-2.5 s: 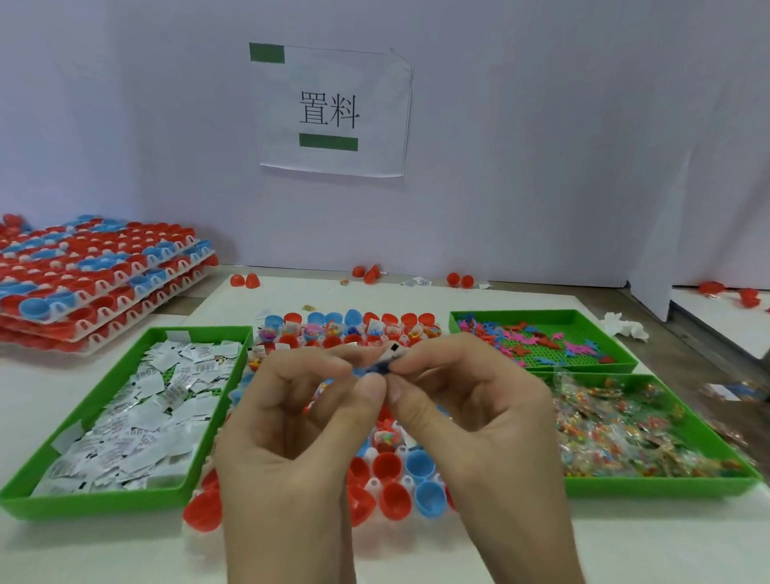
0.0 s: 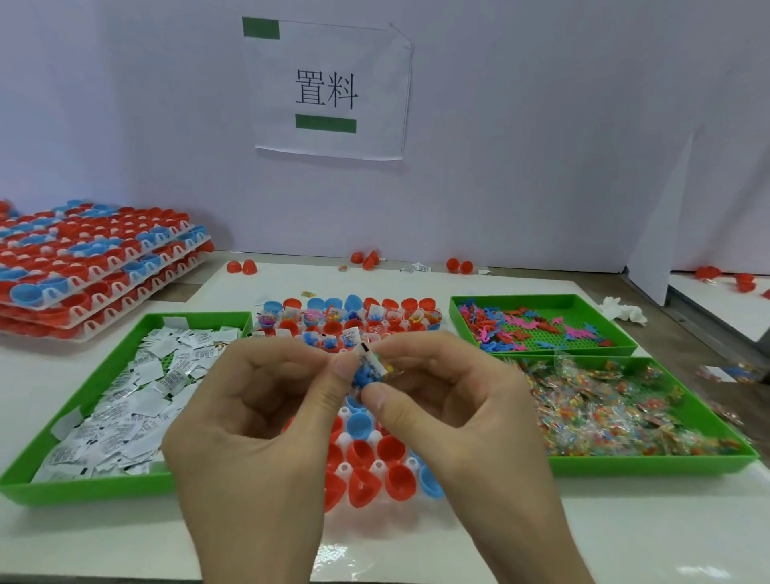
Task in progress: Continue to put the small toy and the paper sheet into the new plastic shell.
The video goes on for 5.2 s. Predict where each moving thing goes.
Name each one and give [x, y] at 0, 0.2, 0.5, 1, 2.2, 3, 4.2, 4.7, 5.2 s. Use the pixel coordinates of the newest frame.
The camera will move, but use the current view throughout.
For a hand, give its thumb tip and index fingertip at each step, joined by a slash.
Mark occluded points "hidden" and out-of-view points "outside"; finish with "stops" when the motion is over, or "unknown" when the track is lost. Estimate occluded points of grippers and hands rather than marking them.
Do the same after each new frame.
blue toy and folded paper bundle: [368, 366] [368, 365] [364, 370] [372, 371] [355, 396] [364, 424] stops
right hand: [359, 397]/[363, 350] [358, 392]/[362, 351] [355, 397]/[358, 351] [369, 391]/[370, 360] [493, 335]/[495, 313] [478, 341]/[475, 330] [458, 347]/[452, 344] [453, 349]/[449, 346] [449, 351]/[444, 350]

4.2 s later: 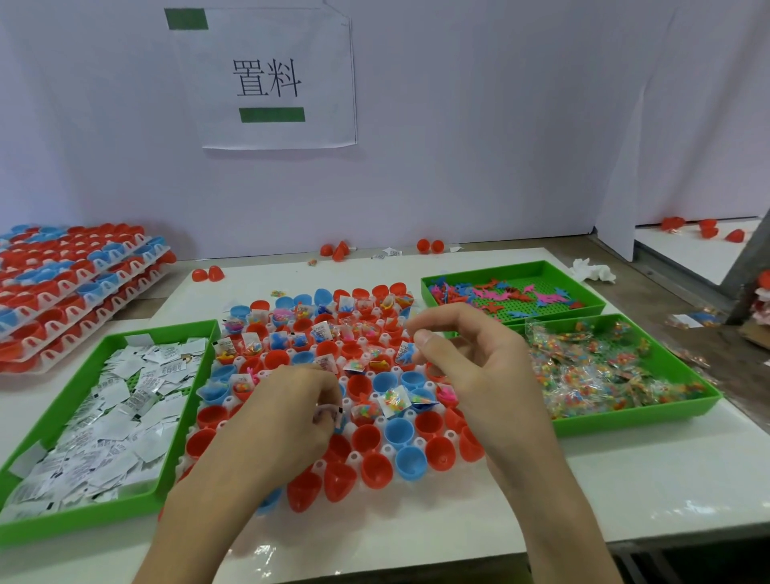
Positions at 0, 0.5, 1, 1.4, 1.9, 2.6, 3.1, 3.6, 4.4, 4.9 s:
left hand: [332, 404]/[350, 405] [332, 397]/[351, 396] [344, 405]/[353, 401] [344, 408]/[348, 408] [337, 409]/[355, 419] [348, 409]/[349, 406] [334, 408]/[353, 407] [337, 404]/[357, 407] [348, 407]/[350, 391] [166, 411]/[161, 389]
right hand: [413, 330]/[403, 328] [408, 332]/[401, 330] [404, 335]/[397, 335] [402, 337]/[395, 339] [399, 342]/[390, 346] [393, 350]/[384, 355] [387, 354]/[378, 360] [394, 354]/[382, 358] [405, 349]/[394, 352] [447, 338]/[436, 340]

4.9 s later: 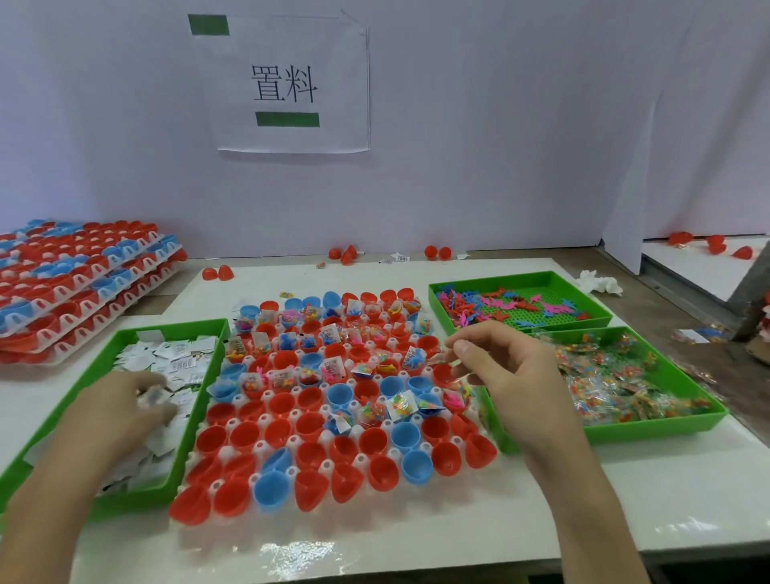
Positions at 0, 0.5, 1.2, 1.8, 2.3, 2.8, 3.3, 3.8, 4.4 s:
small white paper sheet: hidden hidden [142, 376] [150, 375] [149, 376] [369, 345] [382, 340] [386, 337] [354, 359]
small blue plastic toy: hidden hidden hidden hidden hidden [398, 325] [390, 344] [381, 345] [356, 358]
left hand: [176, 407]/[172, 385] [161, 382]/[157, 386] [150, 364]/[144, 370] [161, 369]/[151, 376] [161, 367]/[153, 373] [373, 330]/[358, 321] [372, 339]/[367, 318] [393, 355]/[376, 310] [358, 360]/[347, 327]
right hand: [456, 345]/[447, 345] [496, 322]/[485, 316] [476, 302]/[478, 307] [491, 288]/[488, 293] [496, 290]/[491, 295] [412, 323]/[407, 308] [398, 341]/[411, 334] [395, 341]/[405, 339] [485, 385]/[481, 375]

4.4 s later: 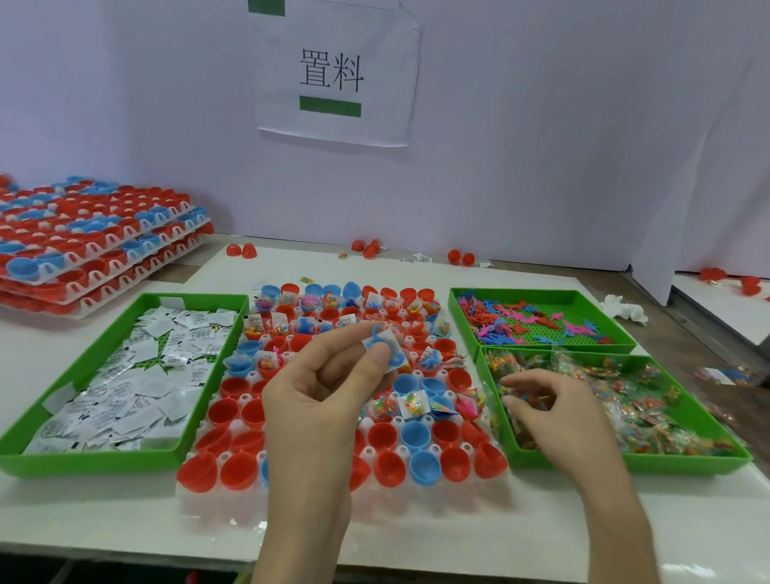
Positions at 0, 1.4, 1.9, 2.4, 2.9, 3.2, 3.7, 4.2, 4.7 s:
small white paper sheet: [385, 349] [412, 357] [399, 359] [259, 348] [318, 391] [324, 398] [328, 408] [322, 409] [322, 407]
small blue plastic toy: [387, 349] [410, 357] [399, 360] [260, 350] [316, 390] [321, 397] [321, 401] [322, 405] [322, 410]
left hand: [390, 350]/[381, 317] [413, 361]/[406, 333] [398, 365]/[391, 334] [264, 347]/[258, 328] [321, 389]/[325, 377] [329, 393]/[335, 385] [332, 409]/[335, 406] [327, 404]/[332, 404] [205, 355]/[207, 330]
right hand: [500, 396]/[498, 385] [435, 347]/[422, 340] [417, 352]/[405, 340] [434, 345]/[420, 336] [437, 346]/[421, 343] [440, 347]/[424, 344] [442, 343]/[427, 344] [451, 344]/[434, 339] [468, 343]/[452, 338]

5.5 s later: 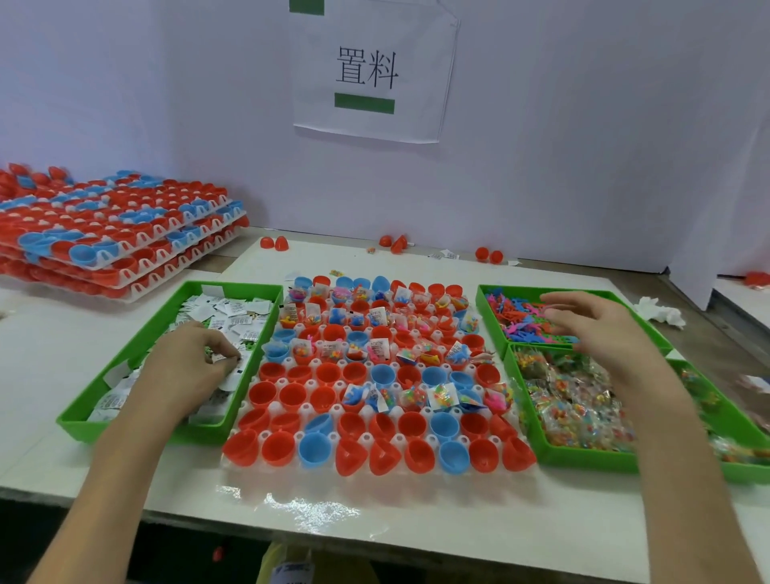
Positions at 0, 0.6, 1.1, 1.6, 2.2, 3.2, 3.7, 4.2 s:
small white paper sheet: hidden hidden [224, 343] [190, 314] [434, 303] [453, 347] [469, 356] [456, 348]
small blue plastic toy: hidden hidden hidden hidden [440, 309] [439, 342] [458, 354] [450, 349]
clear packet of colorful pieces: hidden hidden hidden hidden hidden hidden [542, 386] [532, 360]
left hand: [236, 359]/[240, 360] [235, 358]/[236, 358] [224, 339]/[226, 339] [180, 303]/[175, 294] [432, 314]/[431, 282] [452, 348]/[448, 327] [469, 353]/[463, 338] [454, 347]/[451, 334]
right hand: [545, 312]/[537, 299] [526, 324]/[513, 320] [533, 312]/[522, 304] [517, 277]/[518, 270] [450, 323]/[461, 304] [532, 363]/[527, 356] [533, 384]/[530, 373] [530, 331]/[513, 330]

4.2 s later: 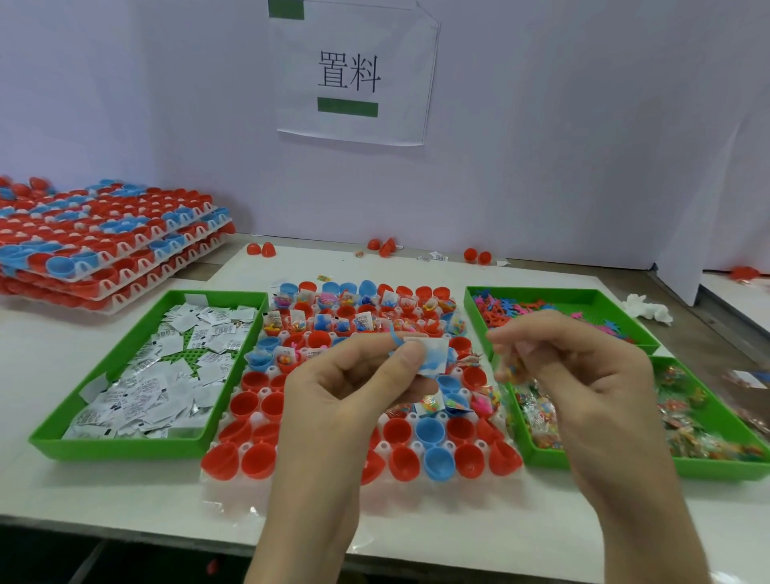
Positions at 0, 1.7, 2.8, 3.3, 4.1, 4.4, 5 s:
small white paper sheet: [428, 355] [420, 335] hidden hidden [278, 372] [280, 385] [283, 399]
small blue plastic toy: [422, 356] [419, 342] hidden hidden [265, 368] [275, 380] [281, 397]
clear packet of colorful pieces: [510, 365] hidden hidden hidden [275, 378] hidden hidden
left hand: [425, 355]/[425, 341] [400, 337]/[443, 356] unknown
right hand: [508, 335]/[489, 335] [440, 328]/[438, 337] unknown

